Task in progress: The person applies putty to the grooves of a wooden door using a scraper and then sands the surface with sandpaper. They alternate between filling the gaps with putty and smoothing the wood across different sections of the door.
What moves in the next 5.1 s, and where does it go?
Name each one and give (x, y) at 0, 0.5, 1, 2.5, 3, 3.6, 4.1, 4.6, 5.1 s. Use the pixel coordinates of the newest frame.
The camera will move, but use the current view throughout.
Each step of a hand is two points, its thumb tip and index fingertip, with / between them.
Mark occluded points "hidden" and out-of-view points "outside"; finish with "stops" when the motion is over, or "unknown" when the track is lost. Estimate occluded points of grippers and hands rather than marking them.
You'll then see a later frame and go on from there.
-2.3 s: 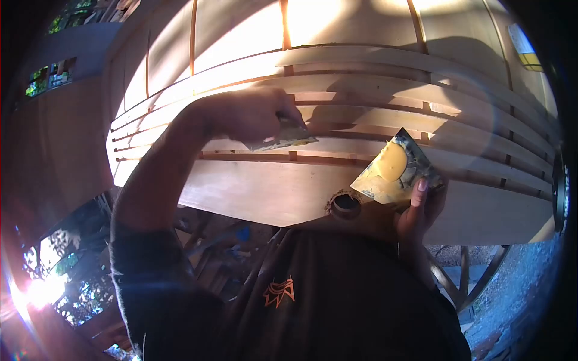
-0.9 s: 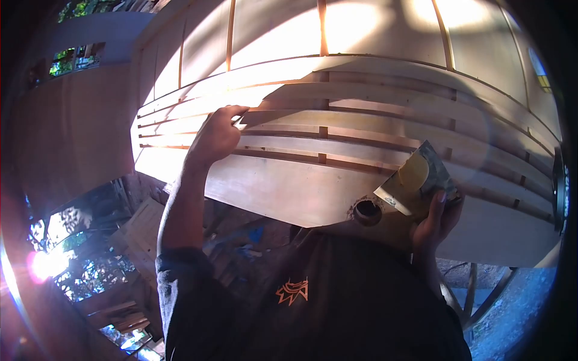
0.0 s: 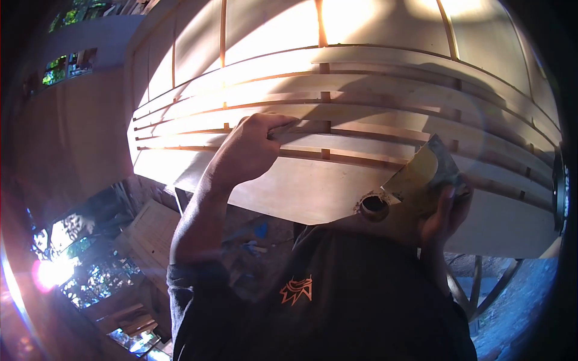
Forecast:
dark metal scraper: (280, 129) (240, 125) (242, 126) (401, 188) (429, 257) (348, 237) (375, 278) (359, 302) (368, 271)
wide scraper with yellow putty: (424, 178) (426, 179) (426, 179) (462, 232) (466, 245) (430, 268) (409, 295) (403, 285) (392, 301)
left hand: (261, 136)/(282, 112) (241, 140)/(257, 119) (243, 143)/(260, 121) (377, 198)/(414, 206) (396, 273)/(436, 282) (331, 253)/(364, 258) (349, 288)/(379, 296) (340, 300)/(350, 320) (345, 263)/(357, 286)
right hand: (452, 187)/(453, 175) (453, 186)/(454, 175) (454, 190)/(455, 176) (489, 230)/(486, 212) (486, 252)/(488, 233) (452, 283)/(460, 267) (422, 311)/(433, 301) (420, 303)/(434, 284) (408, 320)/(421, 302)

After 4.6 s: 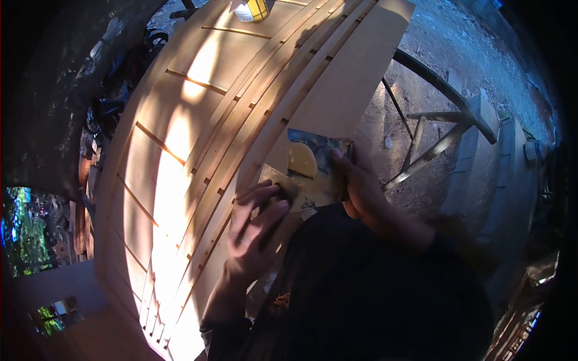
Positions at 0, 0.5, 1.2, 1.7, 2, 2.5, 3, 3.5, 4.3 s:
dark metal scraper: (274, 192) (284, 191) (305, 188) (383, 50) (393, 23) (336, 11) outside outside outside
wide scraper with yellow putty: (315, 166) (333, 180) (345, 167) (401, 72) (412, 42) (405, 40) (411, 28) (398, 18) (399, 16)
left hand: (288, 217)/(285, 202) (283, 213)/(286, 201) (286, 185)/(291, 164) (378, 59)/(395, 56) (403, 36)/(407, 33) (331, 3)/(322, 3) outside outside outside
right hand: (335, 150)/(329, 139) (356, 162)/(348, 152) (362, 142)/(346, 136) (414, 66)/(407, 64) (421, 39)/(415, 38) (412, 33)/(408, 34) (419, 25)/(414, 25) (404, 16)/(401, 18) (404, 17)/(401, 18)

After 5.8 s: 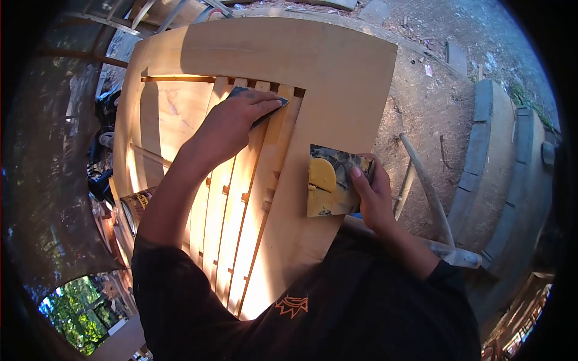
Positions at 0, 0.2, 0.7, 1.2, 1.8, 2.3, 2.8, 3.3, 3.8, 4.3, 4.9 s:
dark metal scraper: (256, 104) (245, 158) (266, 129) (293, 94) (309, 264) (253, 281) (239, 158) (232, 158) (232, 161) (245, 139) (227, 226)
wide scraper with yellow putty: (337, 181) (338, 181) (337, 180) (341, 184) (358, 231) (327, 256) (344, 196) (341, 200) (371, 221) (360, 239) (364, 251)
left hand: (245, 119)/(279, 102) (239, 176)/(269, 159) (265, 101)/(282, 97) (297, 139)/(292, 137) (301, 273)/(326, 288) (245, 295)/(279, 291) (227, 176)/(261, 154) (223, 175)/(255, 159) (232, 177)/(254, 159) (246, 148)/(270, 132) (225, 240)/(246, 229)
right hand: (355, 168)/(352, 157) (356, 166)/(353, 156) (357, 167)/(354, 156) (363, 170)/(359, 158) (389, 223)/(378, 205) (354, 254)/(355, 237) (364, 188)/(362, 178) (361, 191)/(358, 182) (391, 219)/(394, 201) (382, 233)/(391, 215) (387, 249)/(388, 232)

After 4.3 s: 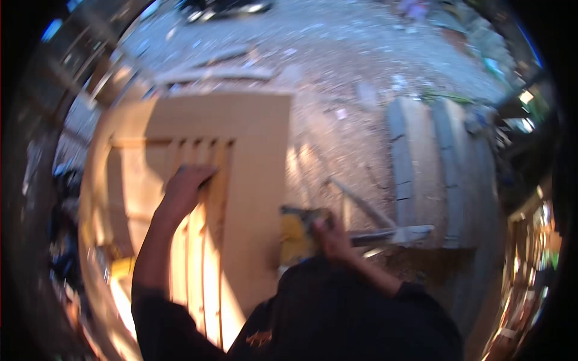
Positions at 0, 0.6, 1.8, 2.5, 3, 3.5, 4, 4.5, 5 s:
dark metal scraper: (199, 175) (192, 250) (208, 190) (195, 183) (292, 272) (258, 286) (304, 277) (282, 266) (263, 277)
wide scraper with yellow putty: (301, 235) (308, 242) (315, 256) (322, 254) (327, 247) (321, 254) (327, 251) (339, 234) (315, 240)
left hand: (199, 182)/(215, 169) (191, 265)/(208, 249) (200, 200)/(214, 189) (215, 211)/(216, 207) (274, 289)/(301, 280) (253, 306)/(280, 291) (294, 302)/(327, 284) (271, 291)/(300, 274) (259, 294)/(281, 282)
right hand: (314, 220)/(319, 210) (323, 230)/(321, 221) (329, 245)/(325, 237) (338, 244)/(333, 235) (346, 235)/(338, 230) (344, 241)/(339, 232) (347, 240)/(339, 228) (358, 227)/(357, 220) (333, 232)/(332, 221)

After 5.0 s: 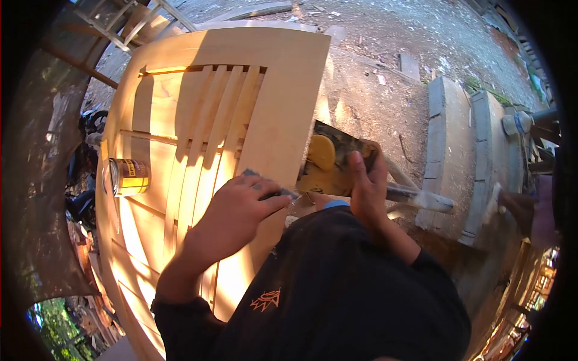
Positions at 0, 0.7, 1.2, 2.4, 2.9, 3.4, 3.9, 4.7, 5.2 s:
dark metal scraper: (269, 188) (205, 163) (206, 164) (214, 143) (208, 149) (211, 128) (203, 177) (189, 258) (195, 235)
wide scraper with yellow putty: (333, 161) (357, 179) (350, 186) (346, 200) (361, 195) (358, 190) (341, 194) (336, 221) (331, 225)
left hand: (261, 207)/(289, 197) (197, 177)/(221, 162) (206, 173)/(222, 165) (201, 151)/(226, 136) (196, 163)/(220, 145) (199, 137)/(223, 124) (198, 186)/(219, 178) (190, 264)/(206, 253) (199, 244)/(210, 237)
right hand: (354, 153)/(355, 144) (375, 172)/(375, 163) (367, 177)/(366, 171) (363, 192)/(363, 180) (382, 187)/(381, 177) (377, 183)/(376, 175) (361, 185)/(360, 176) (353, 211)/(352, 197) (346, 214)/(345, 202)

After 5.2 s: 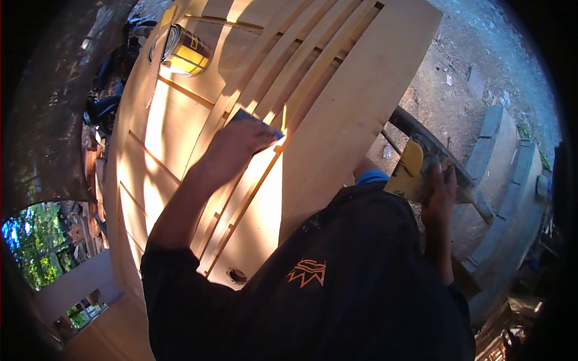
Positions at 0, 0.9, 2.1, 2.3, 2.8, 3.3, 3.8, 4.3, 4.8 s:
dark metal scraper: (256, 130) (252, 151) (254, 126) (258, 117) (360, 82) (335, 143) (355, 192) (369, 187) (330, 164)
wide scraper with yellow putty: (416, 171) (411, 177) (409, 156) (410, 146) (420, 123) (422, 152) (413, 166) (414, 163) (410, 156)
left hand: (256, 142)/(275, 138) (248, 155)/(269, 151) (250, 121)/(256, 110) (258, 111)/(266, 102) (349, 96)/(369, 72) (322, 163)/(356, 148) (336, 207)/(376, 195) (343, 202)/(384, 187) (313, 180)/(349, 170)
right hand: (438, 165)/(437, 154) (434, 173)/(432, 158) (431, 146)/(425, 138) (432, 136)/(425, 129) (445, 117)/(434, 111) (449, 140)/(440, 128) (437, 163)/(434, 150) (435, 162)/(434, 151) (435, 152)/(431, 140)

